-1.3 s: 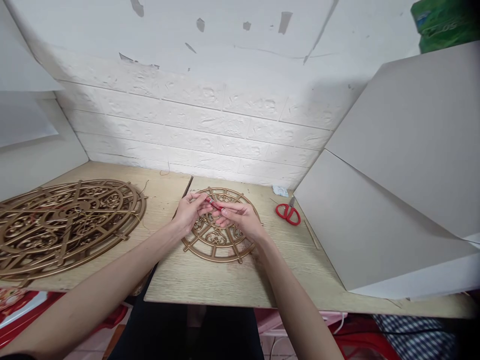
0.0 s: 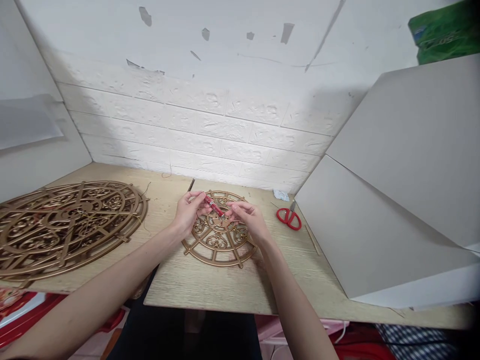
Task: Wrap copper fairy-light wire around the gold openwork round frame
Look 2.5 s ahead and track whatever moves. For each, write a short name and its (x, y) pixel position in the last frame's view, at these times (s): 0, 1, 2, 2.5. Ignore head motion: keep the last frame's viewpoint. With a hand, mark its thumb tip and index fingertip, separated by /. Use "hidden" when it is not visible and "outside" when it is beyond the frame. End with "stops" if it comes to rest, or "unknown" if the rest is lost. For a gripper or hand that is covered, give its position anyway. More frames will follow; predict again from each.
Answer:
red battery stick: (215, 207) (216, 213) (224, 203) (221, 205)
copper fairy-light wire: (226, 210) (256, 209) (217, 201) (214, 201)
left hand: (207, 194)/(202, 194) (214, 198)/(210, 196) stops
right hand: (232, 206)/(226, 205) (262, 195)/(260, 192) (228, 210)/(226, 214) (226, 214)/(224, 215)

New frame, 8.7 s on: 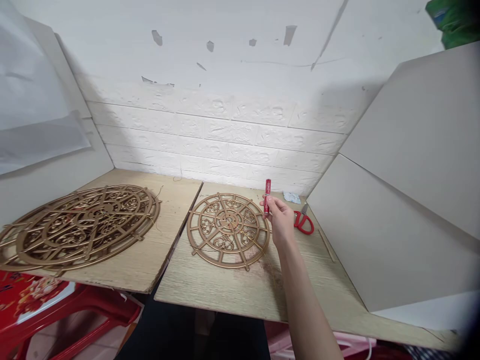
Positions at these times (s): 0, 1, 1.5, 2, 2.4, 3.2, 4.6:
red battery stick: (267, 197) (263, 197) (259, 198) (243, 201) (207, 193) (200, 196) (216, 211)
copper fairy-light wire: hidden hidden hidden hidden hidden (231, 192) (221, 205)
right hand: (267, 196)/(263, 199) (264, 197)/(260, 201) (259, 198)/(255, 201) (245, 202)/(241, 205) (213, 199)/(211, 202) (232, 198)/(231, 200) (222, 205)/(224, 206)

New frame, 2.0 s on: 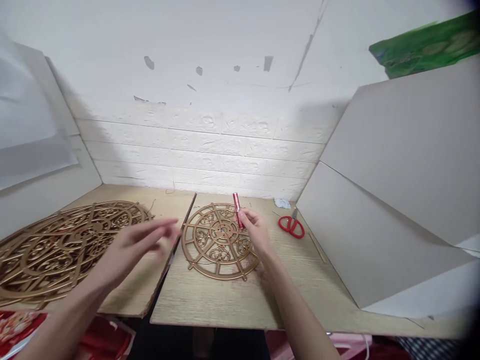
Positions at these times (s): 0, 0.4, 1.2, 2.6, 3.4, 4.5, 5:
red battery stick: (238, 211) (202, 205) (195, 209) (212, 222) (212, 223) (190, 212) (194, 212)
copper fairy-light wire: hidden hidden (226, 203) (216, 217) (217, 217) (238, 210) (226, 213)
left hand: (170, 233)/(177, 226) (206, 199)/(209, 203) (200, 200)/(203, 204) (215, 222)/(219, 210) (214, 221)/(219, 217) (184, 202)/(183, 204) (187, 205)/(185, 205)
right hand: (239, 212)/(235, 215) (209, 211)/(206, 213) (226, 208)/(226, 210) (217, 216)/(219, 217) (218, 215)/(217, 217) (246, 201)/(246, 196) (229, 210)/(227, 208)

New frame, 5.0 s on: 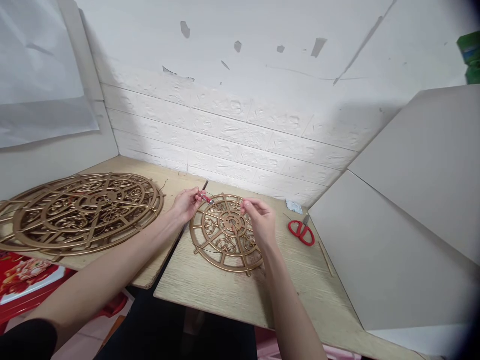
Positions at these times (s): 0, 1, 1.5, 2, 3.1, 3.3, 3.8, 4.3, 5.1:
red battery stick: (205, 198) (214, 206) (214, 207) (214, 207) (214, 206) (214, 207) (212, 205) (218, 227) (220, 220)
copper fairy-light wire: (239, 205) (224, 222) (224, 223) (223, 223) (224, 223) (224, 224) (230, 210) (232, 206) (233, 206)
left hand: (199, 190)/(199, 190) (206, 194)/(200, 196) (206, 195)/(201, 197) (206, 194)/(201, 197) (208, 194)/(201, 196) (209, 193)/(201, 196) (209, 189)/(201, 191) (232, 211)/(225, 209) (228, 204)/(225, 200)
right hand: (245, 203)/(243, 200) (222, 214)/(221, 209) (222, 216)/(219, 211) (223, 216)/(220, 211) (222, 217)/(220, 211) (222, 217)/(220, 211) (234, 209)/(232, 206) (239, 204)/(234, 201) (239, 204)/(235, 204)

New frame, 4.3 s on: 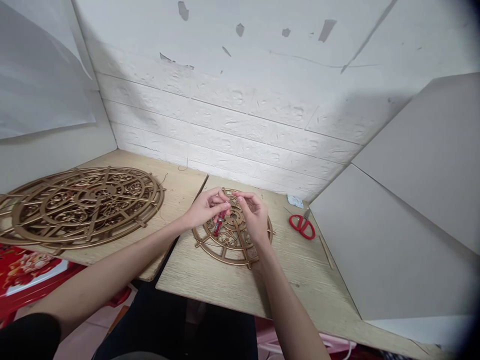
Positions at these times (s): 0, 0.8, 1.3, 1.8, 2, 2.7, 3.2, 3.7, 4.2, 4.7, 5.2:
red battery stick: (220, 221) (221, 214) (213, 198) (212, 199) (212, 199) (216, 202) stops

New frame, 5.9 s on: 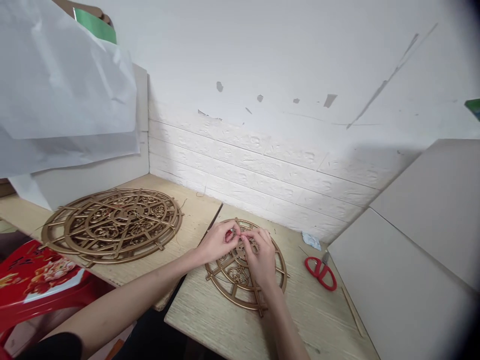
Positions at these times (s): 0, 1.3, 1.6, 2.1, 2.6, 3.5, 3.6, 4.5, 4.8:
red battery stick: (229, 235) (225, 245) (235, 235) (234, 251) (234, 251) (236, 252) (236, 252) (236, 253) (235, 243)
copper fairy-light wire: (241, 235) (242, 231) (247, 233) (247, 235) (247, 237) (247, 236) (247, 235) (246, 234) (250, 230)
left hand: (238, 237)/(239, 237) (237, 231)/(237, 223) (245, 235)/(243, 233) (247, 241)/(245, 222) (246, 240)/(247, 227) (247, 240)/(247, 233) (247, 240)/(247, 232) (247, 240)/(244, 235) (241, 227)/(236, 223)
right hand: (244, 237)/(240, 236) (245, 234)/(244, 231) (251, 233)/(250, 230) (249, 234)/(247, 233) (250, 236)/(246, 233) (250, 235)/(246, 233) (250, 235)/(246, 232) (249, 234)/(245, 232) (256, 233)/(253, 229)

